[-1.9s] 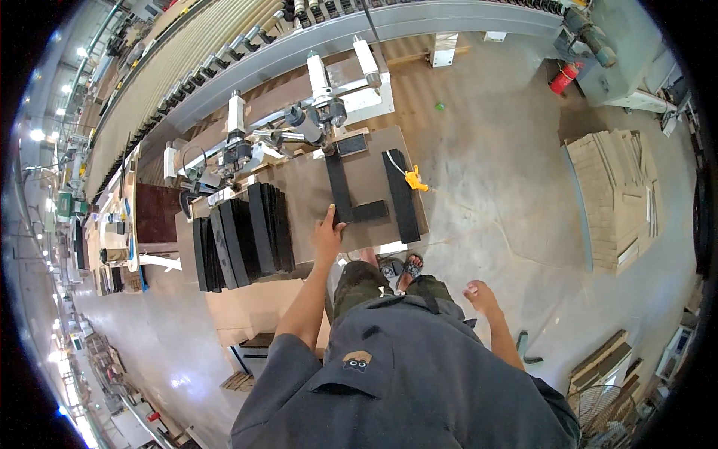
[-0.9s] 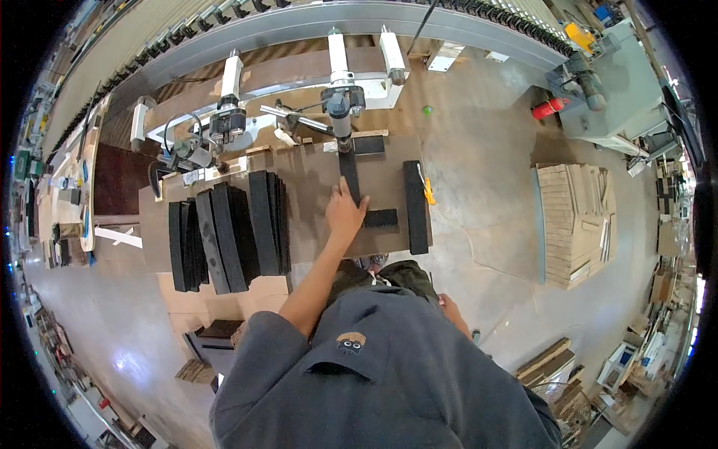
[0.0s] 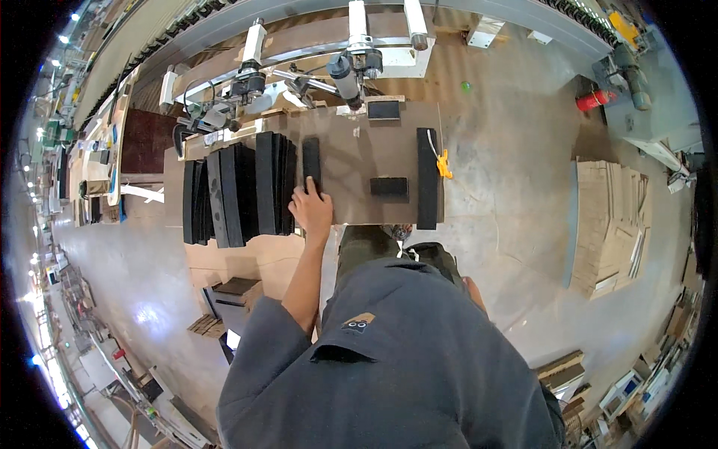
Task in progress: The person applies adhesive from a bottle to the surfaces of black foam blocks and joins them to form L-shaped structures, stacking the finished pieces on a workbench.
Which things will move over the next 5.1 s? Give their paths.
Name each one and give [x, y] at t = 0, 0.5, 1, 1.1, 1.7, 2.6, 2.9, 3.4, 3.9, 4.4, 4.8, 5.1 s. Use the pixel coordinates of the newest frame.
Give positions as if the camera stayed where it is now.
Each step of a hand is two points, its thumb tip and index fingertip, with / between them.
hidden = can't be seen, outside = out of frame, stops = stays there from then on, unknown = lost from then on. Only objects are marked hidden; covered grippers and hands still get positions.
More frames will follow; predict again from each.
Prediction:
long black strip: [312, 174] [304, 188] stops
long black strip: [427, 180] [427, 180] [365, 167] [354, 164] [359, 151] [361, 154] [359, 152] [360, 152] [359, 154] [361, 154] [355, 156] [364, 150]
left hand: [322, 194]/[310, 177] [427, 190]/[400, 166] [374, 181]/[349, 156] [364, 176]/[341, 154] [355, 190]/[345, 169] [362, 192]/[352, 172] [359, 193]/[348, 174] [361, 187]/[351, 167] [360, 189]/[350, 170] [342, 160]/[364, 151] [345, 154]/[361, 155] [356, 161]/[359, 136]
right hand: [462, 278]/[458, 280] [458, 267]/[460, 266] [447, 287]/[446, 284] [447, 286]/[446, 283] [432, 193]/[434, 192] [434, 195]/[439, 190] [449, 212]/[455, 201] [367, 379]/[381, 369] [388, 380]/[397, 378] [444, 256]/[447, 252] [454, 261]/[458, 255] [467, 255]/[470, 251]

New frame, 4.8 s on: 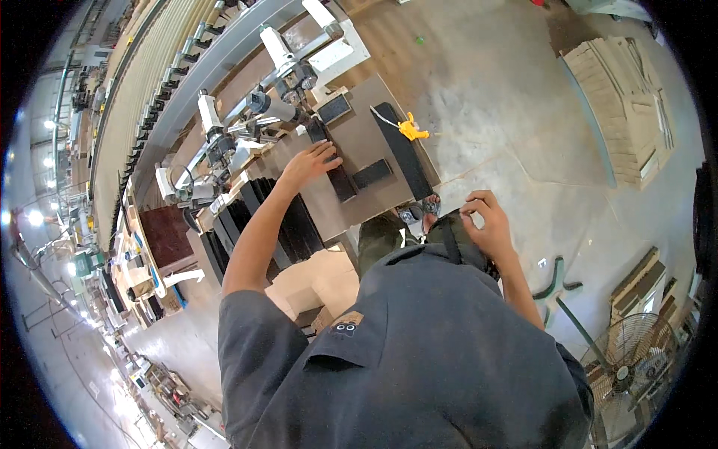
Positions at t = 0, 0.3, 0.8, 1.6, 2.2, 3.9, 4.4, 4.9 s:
long black strip: [331, 162] [334, 153] [334, 155] [333, 158] [337, 156] [335, 154] [306, 195] [300, 214]
left hand: [325, 164]/[339, 157] [335, 165]/[326, 142] [332, 145]/[310, 139] [355, 192]/[327, 179] [359, 190]/[335, 177] [351, 154]/[330, 142] [323, 203]/[305, 193] [355, 183]/[335, 177]
right hand: [464, 217]/[465, 210] [476, 206]/[477, 200] [463, 199]/[464, 192] [441, 194]/[435, 177] [451, 204]/[437, 177] [455, 204]/[438, 169] [440, 205]/[435, 171] [451, 209]/[437, 172]

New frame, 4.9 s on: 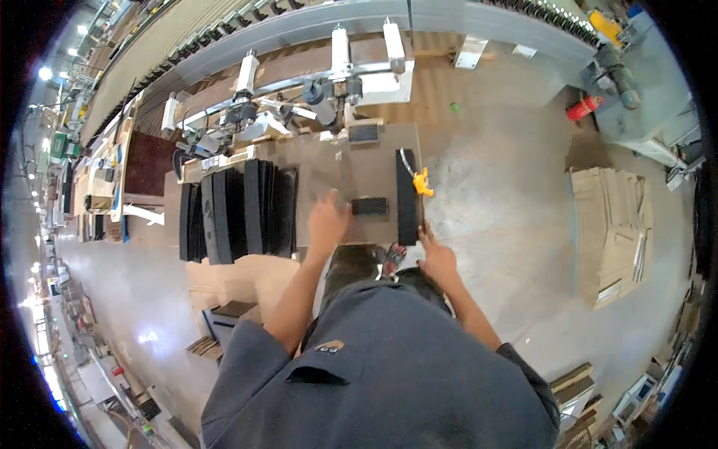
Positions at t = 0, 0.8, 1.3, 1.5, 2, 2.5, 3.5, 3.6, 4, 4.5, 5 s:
long black strip: [406, 198] [328, 178] [342, 174] [341, 175] [341, 177] [345, 177] [342, 176] stops
left hand: [348, 207]/[332, 192] [338, 192]/[321, 168] [345, 208]/[330, 186] [348, 217]/[337, 193] [351, 217]/[335, 192] [354, 217]/[339, 193] [354, 213]/[340, 188] [354, 215]/[340, 191] [331, 196]/[337, 174] [336, 171]/[348, 167] [346, 188]/[333, 174]

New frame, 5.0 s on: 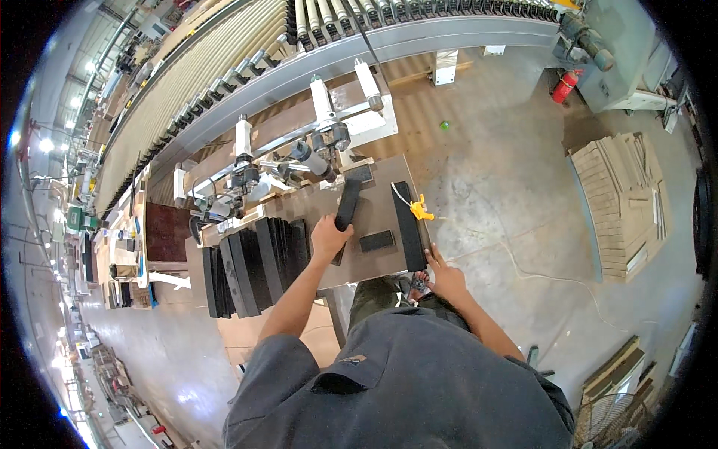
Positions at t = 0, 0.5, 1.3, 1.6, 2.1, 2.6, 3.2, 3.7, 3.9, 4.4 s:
long black strip: [344, 216] [341, 215] [348, 219] [347, 218] [349, 220] [349, 219] [350, 218] [347, 214] [350, 213] [309, 243]
left hand: [353, 229]/[339, 218] [345, 216]/[326, 208] [358, 255]/[346, 239] [358, 256]/[347, 240] [357, 254]/[347, 238] [358, 253]/[348, 237] [360, 253]/[349, 235] [357, 216]/[337, 205] [359, 218]/[344, 204] [323, 259]/[306, 247]

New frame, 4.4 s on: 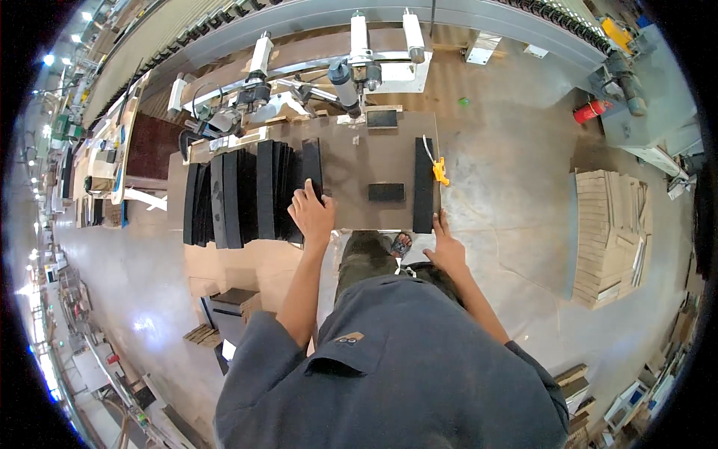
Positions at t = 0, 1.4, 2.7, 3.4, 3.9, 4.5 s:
long black strip: [312, 176] [300, 192] stops
long black strip: [423, 185] [351, 166] [358, 161] stops
left hand: [323, 197]/[308, 180] [357, 176]/[338, 157] [360, 198]/[345, 177] [362, 196]/[348, 176] [359, 196]/[348, 176] [356, 162]/[365, 158]

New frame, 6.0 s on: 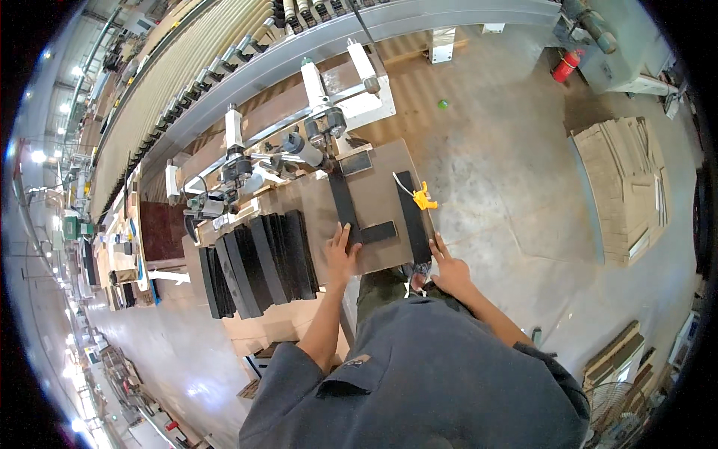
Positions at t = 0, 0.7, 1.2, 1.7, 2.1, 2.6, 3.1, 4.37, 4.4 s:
long black strip: [344, 207] [348, 212] [348, 207] [349, 206] [347, 209] [347, 201] [301, 238] [303, 250] [303, 250]
long black strip: [413, 218] [413, 218] [413, 218] [413, 218] [413, 218] [413, 218] [413, 218] [336, 210] [341, 206]
left hand: [363, 244]/[346, 224] [365, 245]/[347, 227] [366, 242]/[348, 223] [367, 240]/[349, 223] [360, 238]/[343, 226] [359, 208]/[337, 195] [314, 250]/[299, 241] [352, 216]/[329, 202] [351, 214]/[329, 199]

